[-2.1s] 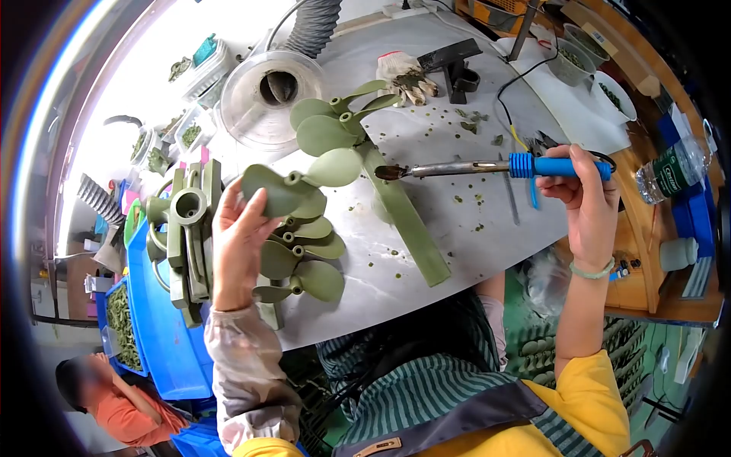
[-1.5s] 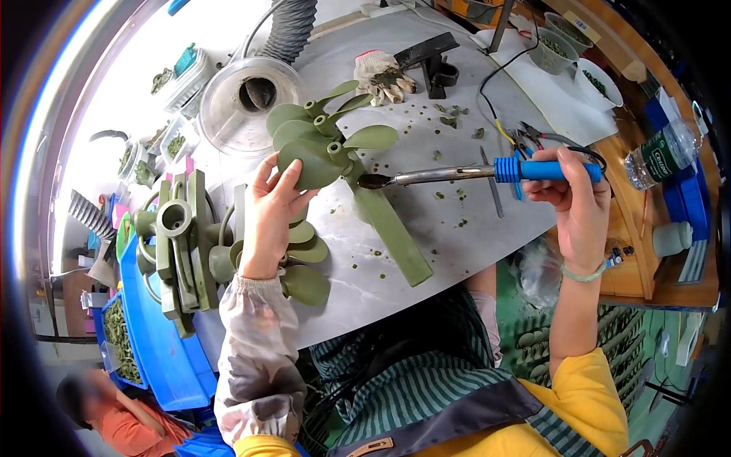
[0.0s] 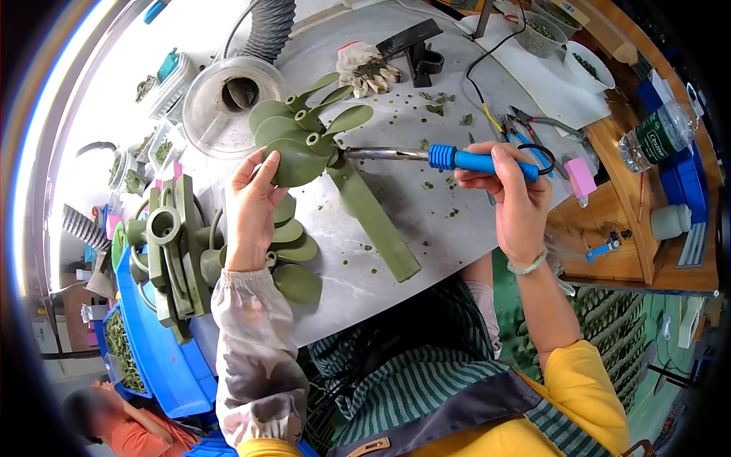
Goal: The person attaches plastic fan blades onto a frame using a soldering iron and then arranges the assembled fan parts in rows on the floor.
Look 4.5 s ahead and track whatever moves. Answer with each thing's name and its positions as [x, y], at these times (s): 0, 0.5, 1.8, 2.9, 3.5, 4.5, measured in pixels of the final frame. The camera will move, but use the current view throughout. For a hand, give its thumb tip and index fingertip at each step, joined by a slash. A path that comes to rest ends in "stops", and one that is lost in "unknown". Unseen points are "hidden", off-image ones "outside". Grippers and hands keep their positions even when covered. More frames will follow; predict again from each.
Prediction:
blue-handled soldering iron: [431, 155] [429, 160] [431, 154] [430, 151] [431, 140] [431, 140]
right hand: [501, 151]/[476, 152] [501, 152]/[474, 155] [503, 142]/[477, 144] [502, 135]/[476, 140] [500, 128]/[475, 132] [500, 127]/[476, 129]

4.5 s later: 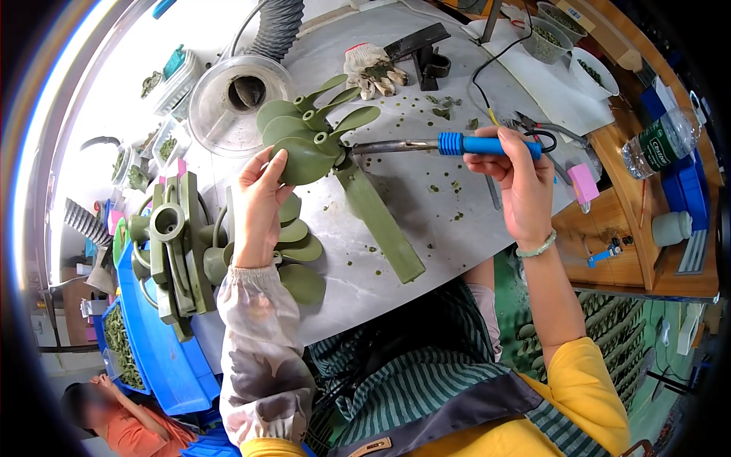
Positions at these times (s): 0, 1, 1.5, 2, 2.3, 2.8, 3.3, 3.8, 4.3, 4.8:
blue-handled soldering iron: [440, 144] [457, 144] [478, 147] [488, 151] [503, 163] [508, 167] [510, 179] [512, 196] [476, 183] [478, 184]
green plastic fan blade: [283, 209] [283, 209] [283, 209] [283, 209] [283, 209] [217, 201] [208, 211] [338, 183] [294, 202] [286, 219]
right hand: [508, 133]/[484, 135] [526, 134]/[502, 136] [554, 131]/[530, 134] [564, 135]/[539, 134] [578, 147]/[551, 147] [586, 153]/[558, 157] [590, 164]/[561, 168] [587, 185]/[561, 186] [553, 172]/[524, 173] [558, 173]/[529, 173]

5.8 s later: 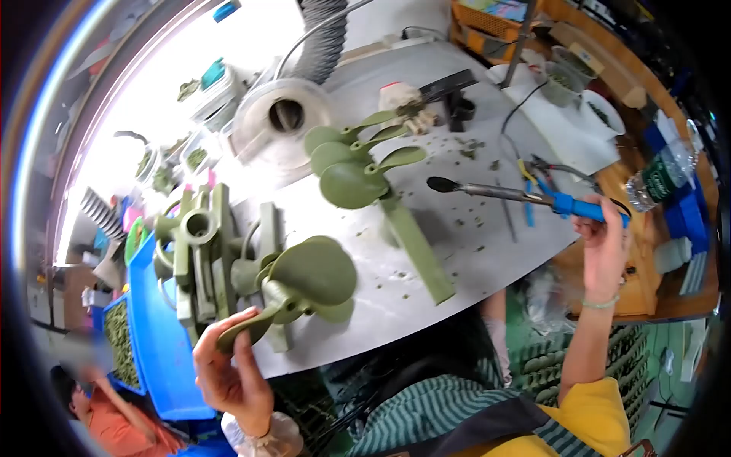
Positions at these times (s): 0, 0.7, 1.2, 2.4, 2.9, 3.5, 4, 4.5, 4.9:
blue-handled soldering iron: [548, 200] [539, 122] [533, 104] [484, 68] [484, 68] [484, 68] [484, 68] [494, 66] [564, 144]
green plastic fan blade: [291, 306] [225, 279] [208, 247] [366, 163] [358, 167] [347, 187] [304, 235] [353, 221] [383, 193]
left hand: [241, 338]/[222, 317] [204, 307]/[192, 290] [179, 280]/[163, 265] [303, 222]/[290, 188] [304, 226]/[291, 189] [288, 239]/[272, 202] [245, 263]/[228, 240] [303, 241]/[301, 228] [334, 212]/[335, 202]
right hand: [608, 201]/[592, 200] [591, 131]/[580, 127] [581, 111]/[568, 108] [411, 215]/[391, 201] [413, 212]/[402, 198] [453, 192]/[462, 172] [518, 64]/[516, 82] [524, 62]/[514, 64] [598, 144]/[585, 143]

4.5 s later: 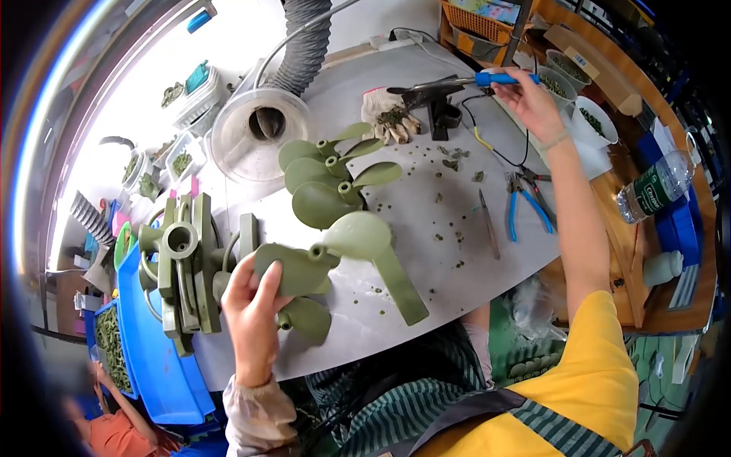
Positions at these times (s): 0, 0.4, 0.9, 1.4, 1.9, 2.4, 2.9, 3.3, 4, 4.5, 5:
blue-handled soldering iron: [475, 80] [547, 175] [479, 240] [475, 245] [482, 252] [483, 264] [480, 266] [481, 268] [480, 270] [484, 263] [480, 270]
green plastic fan blade: [318, 252] [343, 219] [310, 231] [337, 226] [349, 218] [357, 215] stops
left hand: [272, 268]/[272, 252] [303, 237]/[306, 224] [272, 255]/[275, 239] [300, 248]/[304, 238] [314, 240]/[316, 229] [318, 231]/[321, 221] stops
right hand: [513, 70]/[502, 72] [588, 162]/[574, 160] [534, 211]/[513, 214] [534, 212]/[513, 215] [536, 222]/[514, 225] [536, 240]/[514, 240] [533, 242]/[509, 243] [534, 243]/[509, 244] [531, 246]/[507, 246] [533, 240]/[509, 239] [530, 246]/[506, 246]

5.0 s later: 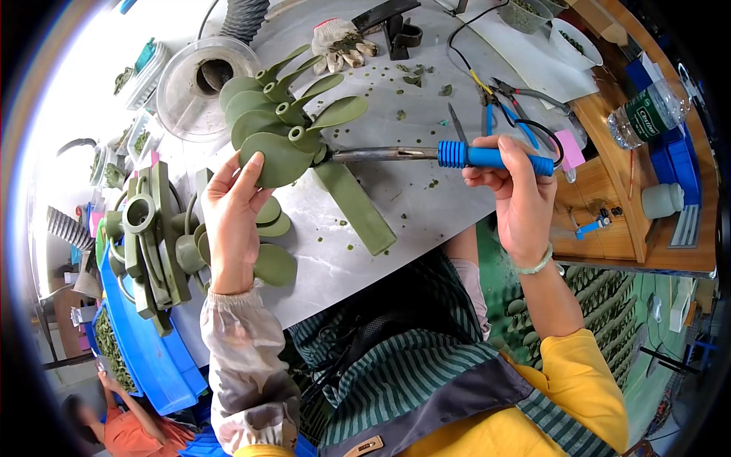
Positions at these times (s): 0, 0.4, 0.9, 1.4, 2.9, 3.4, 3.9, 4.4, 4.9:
blue-handled soldering iron: [439, 153] [438, 142] [438, 151] [438, 142] [438, 149] [439, 140] [439, 151] [440, 144] [477, 144]
right hand: [511, 140]/[481, 144] [510, 131]/[482, 133] [511, 138]/[482, 141] [510, 130]/[482, 132] [508, 137]/[484, 140] [508, 131]/[482, 133] [510, 138]/[483, 141] [513, 132]/[484, 136] [549, 134]/[523, 134]

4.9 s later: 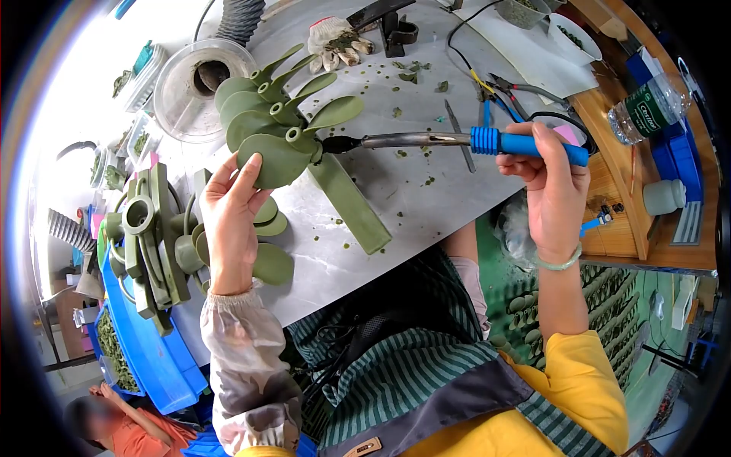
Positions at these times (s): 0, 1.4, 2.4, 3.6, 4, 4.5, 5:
blue-handled soldering iron: [471, 139] [488, 145] [490, 176] [468, 178] [466, 185] [465, 178] [466, 184]
green plastic fan blade: [262, 213] [262, 213] [222, 202] [308, 154] stops
left hand: [253, 160]/[256, 150] [170, 232]/[169, 221] [166, 258]/[168, 239] [264, 188]/[264, 170] stops
right hand: [544, 129]/[517, 129] [576, 115]/[542, 120] [575, 155]/[545, 161] [546, 170]/[513, 171] [543, 172]/[510, 177] [543, 167]/[509, 169] [543, 172]/[510, 176]

